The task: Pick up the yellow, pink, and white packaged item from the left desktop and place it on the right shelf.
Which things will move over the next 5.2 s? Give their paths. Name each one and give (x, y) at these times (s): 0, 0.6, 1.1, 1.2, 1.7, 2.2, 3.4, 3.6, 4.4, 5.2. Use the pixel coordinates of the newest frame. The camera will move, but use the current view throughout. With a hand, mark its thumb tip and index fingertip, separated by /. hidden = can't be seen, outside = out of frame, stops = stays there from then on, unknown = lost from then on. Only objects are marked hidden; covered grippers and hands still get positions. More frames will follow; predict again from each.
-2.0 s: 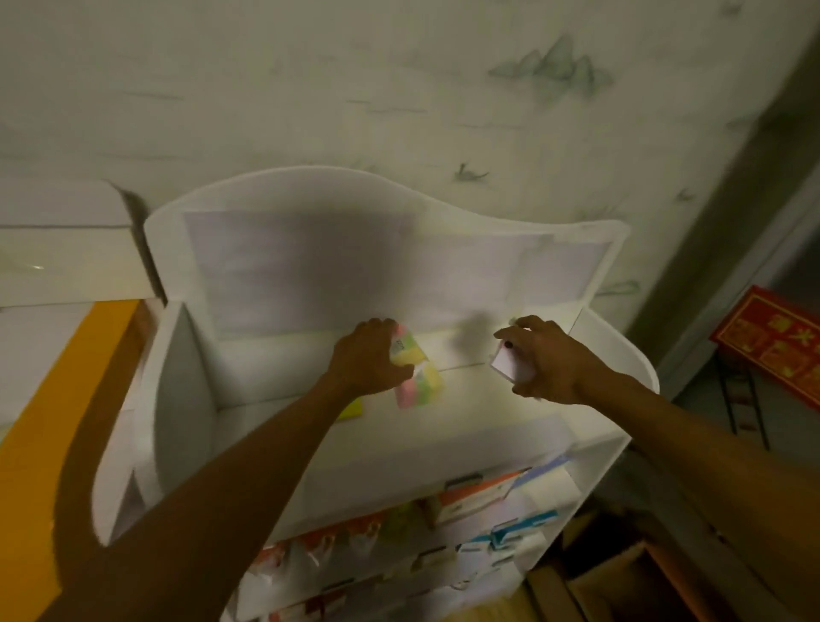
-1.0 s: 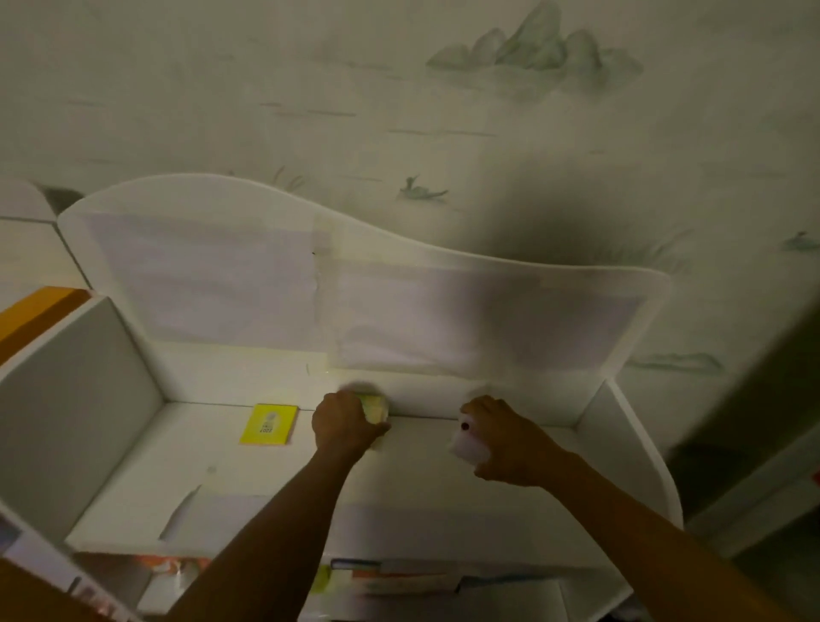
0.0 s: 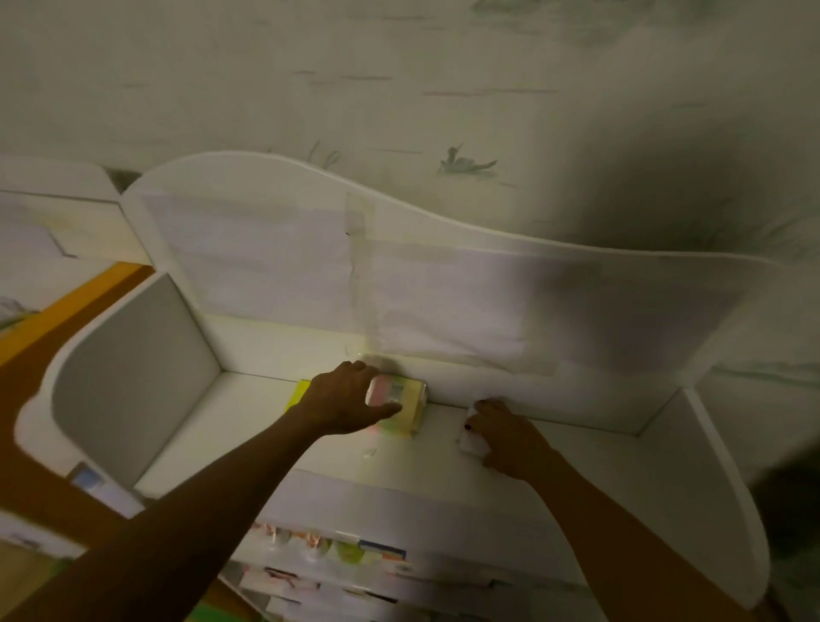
yellow sticky note pad: hidden hidden hidden hidden (19, 349) (19, 349) outside outside (24, 343) outside
left hand: (400, 401)/(376, 367) (345, 372)/(330, 326) (133, 324)/(120, 267) (43, 331)/(32, 266) outside outside outside outside outside outside
right hand: (480, 451)/(467, 414) (426, 411)/(420, 383) (236, 347)/(227, 306) (160, 346)/(155, 299) outside outside outside/(1, 314) outside/(1, 317) outside/(34, 326) outside

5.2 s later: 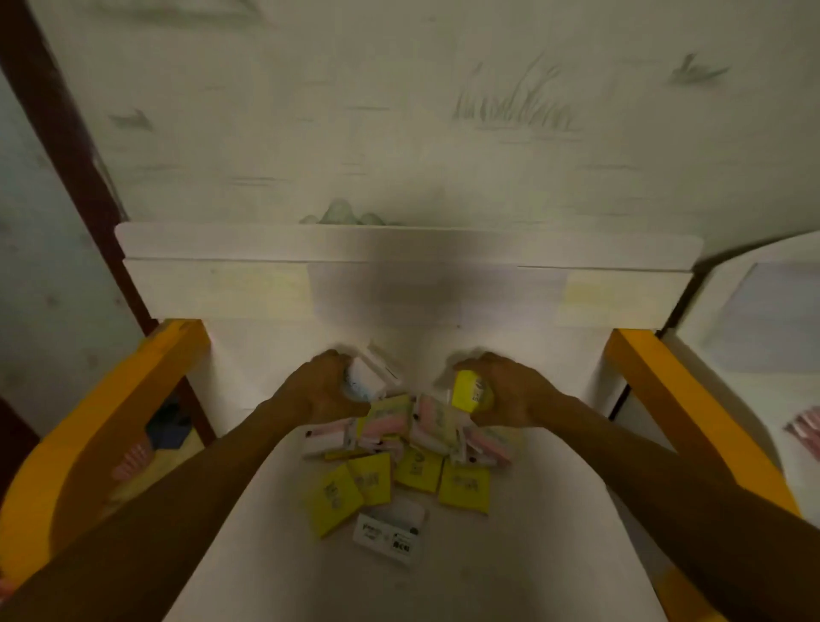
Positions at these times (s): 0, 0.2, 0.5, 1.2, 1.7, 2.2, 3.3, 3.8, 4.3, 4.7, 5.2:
white packet with blue stripe: (370, 376) (398, 369) (469, 361) outside outside outside (809, 439) outside outside outside outside
yellow sticky note pad: (469, 391) (497, 375) (584, 354) outside outside outside (738, 443) (749, 444) stops
left hand: (374, 407)/(355, 361) (405, 400)/(386, 345) (472, 396)/(453, 341) outside outside outside (807, 469)/(755, 432) outside outside outside outside
right hand: (470, 419)/(455, 363) (503, 404)/(483, 344) (596, 389)/(574, 319) outside outside outside (782, 458)/(756, 438) outside outside outside outside

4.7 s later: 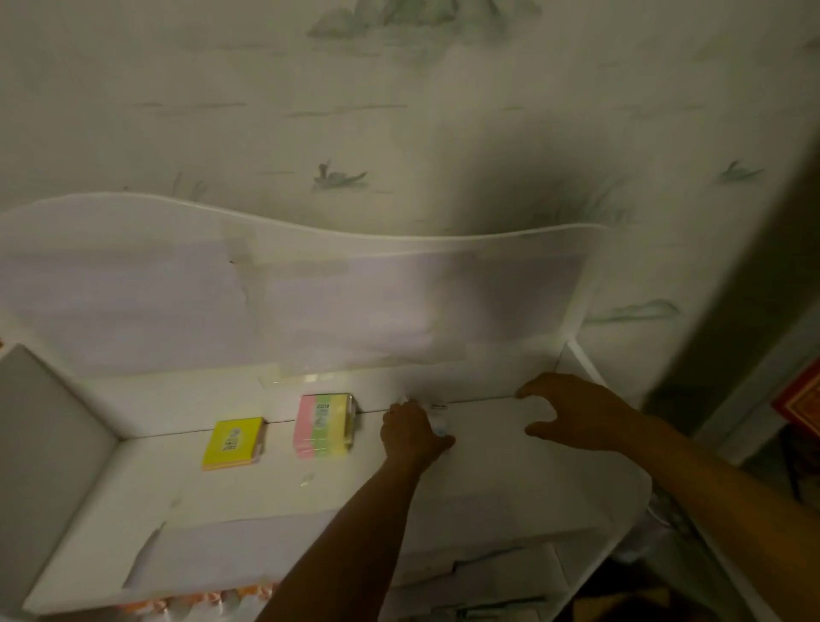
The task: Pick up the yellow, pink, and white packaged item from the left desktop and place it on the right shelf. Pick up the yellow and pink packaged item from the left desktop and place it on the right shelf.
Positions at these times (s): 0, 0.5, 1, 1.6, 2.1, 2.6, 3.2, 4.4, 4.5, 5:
left hand: (457, 436)/(411, 409) (456, 422)/(401, 390) (344, 392)/(323, 333) outside outside outside outside outside outside outside
right hand: (520, 425)/(511, 386) (532, 416)/(522, 377) (405, 388)/(394, 340) (31, 447)/(30, 373) outside outside outside outside outside outside

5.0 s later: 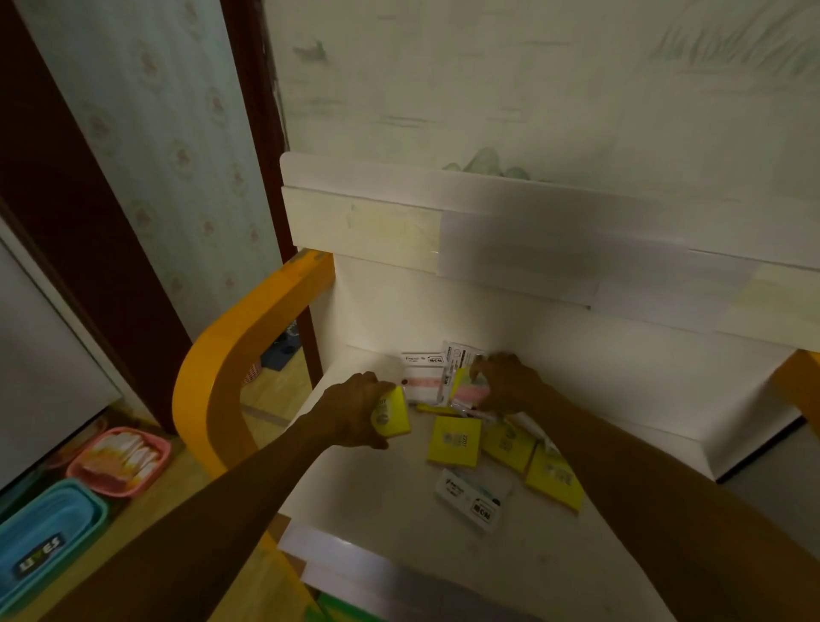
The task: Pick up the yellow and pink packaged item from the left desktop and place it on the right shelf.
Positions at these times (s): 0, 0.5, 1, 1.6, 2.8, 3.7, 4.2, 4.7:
yellow sticky note pad: (391, 412) (427, 363) (546, 352) outside outside outside stops
pink, green and yellow sticky note pack: (469, 389) (526, 349) (718, 354) outside outside outside outside outside
left hand: (392, 441)/(393, 379) (427, 398)/(432, 334) (545, 391)/(554, 313) outside outside outside outside outside
right hand: (470, 402)/(474, 373) (526, 368)/(523, 326) (723, 390)/(718, 325) outside outside outside outside outside

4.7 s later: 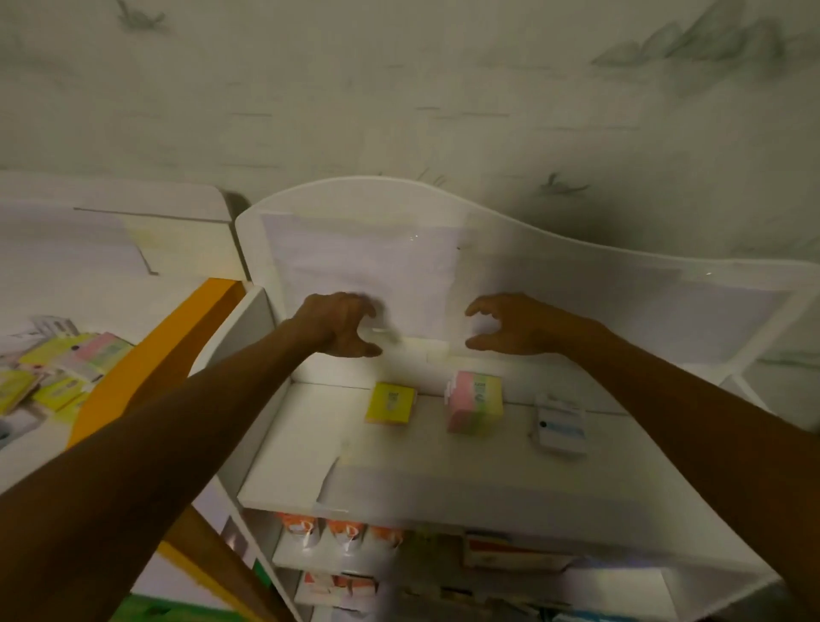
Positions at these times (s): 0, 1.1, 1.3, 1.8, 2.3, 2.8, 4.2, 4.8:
yellow sticky note pad: (12, 387) (12, 387) (12, 387) (12, 387) (17, 393) (48, 394) (38, 380) (24, 326)
pink, green and yellow sticky note pack: (156, 374) (156, 374) (156, 374) (156, 374) (156, 374) (156, 374) (147, 371) (82, 315)
left hand: (383, 348)/(377, 308) outside outside outside outside (12, 398)/(16, 378) outside outside
right hand: (464, 344)/(465, 312) (29, 364)/(46, 319) outside/(0, 332) outside (8, 349)/(34, 323) (31, 362)/(64, 337) (93, 384)/(127, 363) (10, 327)/(48, 305)

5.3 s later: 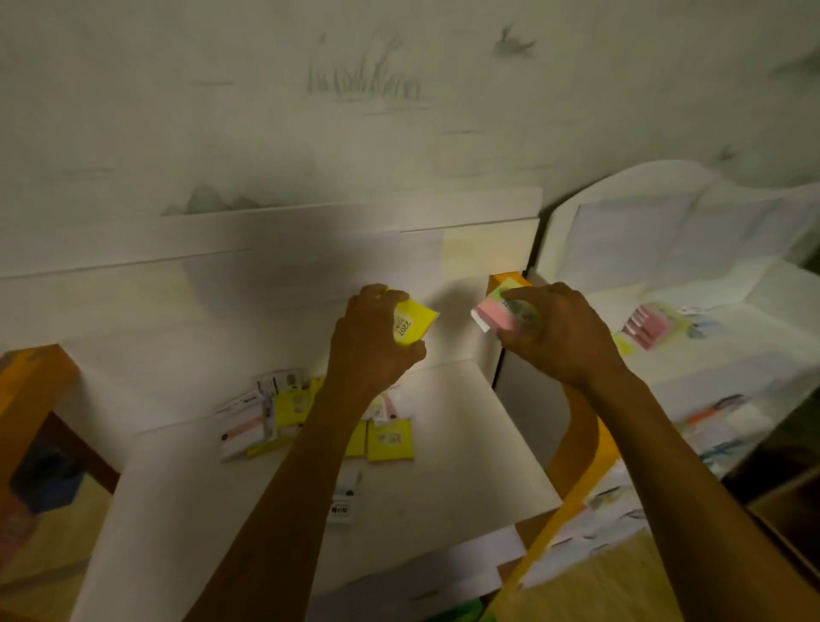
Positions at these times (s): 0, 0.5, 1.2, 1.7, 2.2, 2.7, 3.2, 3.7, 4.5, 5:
yellow sticky note pad: (411, 322) (641, 329) (699, 343) (651, 335) (623, 341) (628, 331) (629, 330) stops
pink, green and yellow sticky note pack: (505, 309) (727, 340) (804, 336) (734, 308) (708, 304) (673, 306) (660, 310) (668, 316) stops
left hand: (422, 346)/(405, 296) (660, 359)/(639, 300) (712, 363)/(701, 321) (664, 344)/(652, 318) (633, 348)/(624, 322) (644, 332)/(624, 302) (648, 335)/(625, 310) (660, 315)/(633, 287) (753, 329)/(708, 300) (756, 404)/(694, 364)
right hand: (498, 332)/(504, 301) (745, 372)/(745, 328) outside/(816, 327) (745, 314)/(739, 305) (714, 302)/(710, 296) (677, 304)/(685, 298) (656, 312)/(667, 292) (705, 265)/(696, 251) (793, 300)/(770, 274) (784, 357)/(744, 318)

